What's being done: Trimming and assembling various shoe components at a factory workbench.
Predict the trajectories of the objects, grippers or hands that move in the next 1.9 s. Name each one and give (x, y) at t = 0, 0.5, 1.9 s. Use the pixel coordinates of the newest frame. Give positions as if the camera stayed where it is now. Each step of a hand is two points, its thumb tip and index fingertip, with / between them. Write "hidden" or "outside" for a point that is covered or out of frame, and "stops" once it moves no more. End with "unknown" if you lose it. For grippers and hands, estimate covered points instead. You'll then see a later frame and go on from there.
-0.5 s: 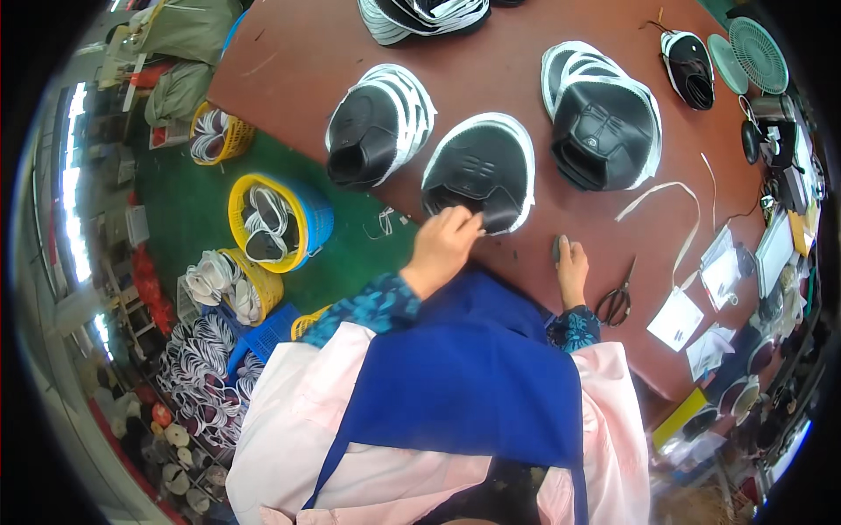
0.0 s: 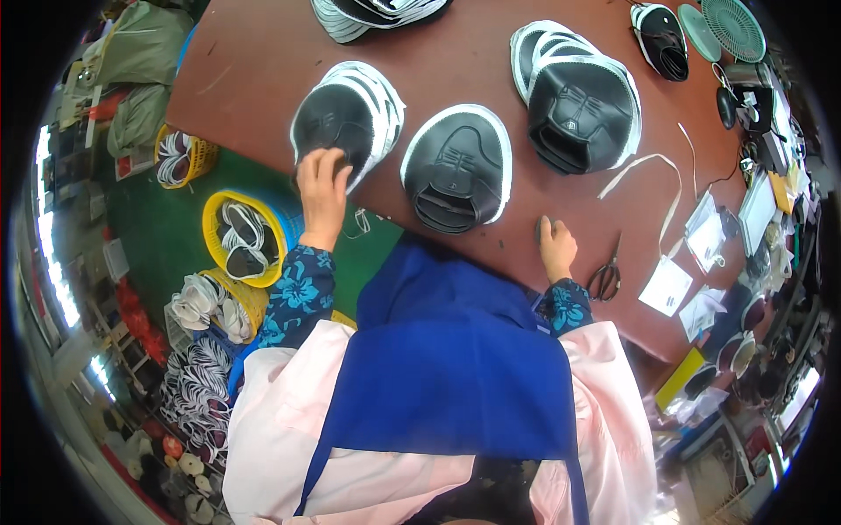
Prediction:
black shoe upper with white edge: (331, 131) (451, 164) (492, 157)
black shoe upper with white edge: hidden (330, 140) (424, 172)
small gray hand tool: (539, 231) hidden (550, 215)
left hand: (349, 167)/(342, 152) (465, 187)/(468, 205) (401, 214)/(403, 211)
right hand: (546, 218)/(553, 234) (477, 184)/(491, 192) (549, 214)/(537, 220)

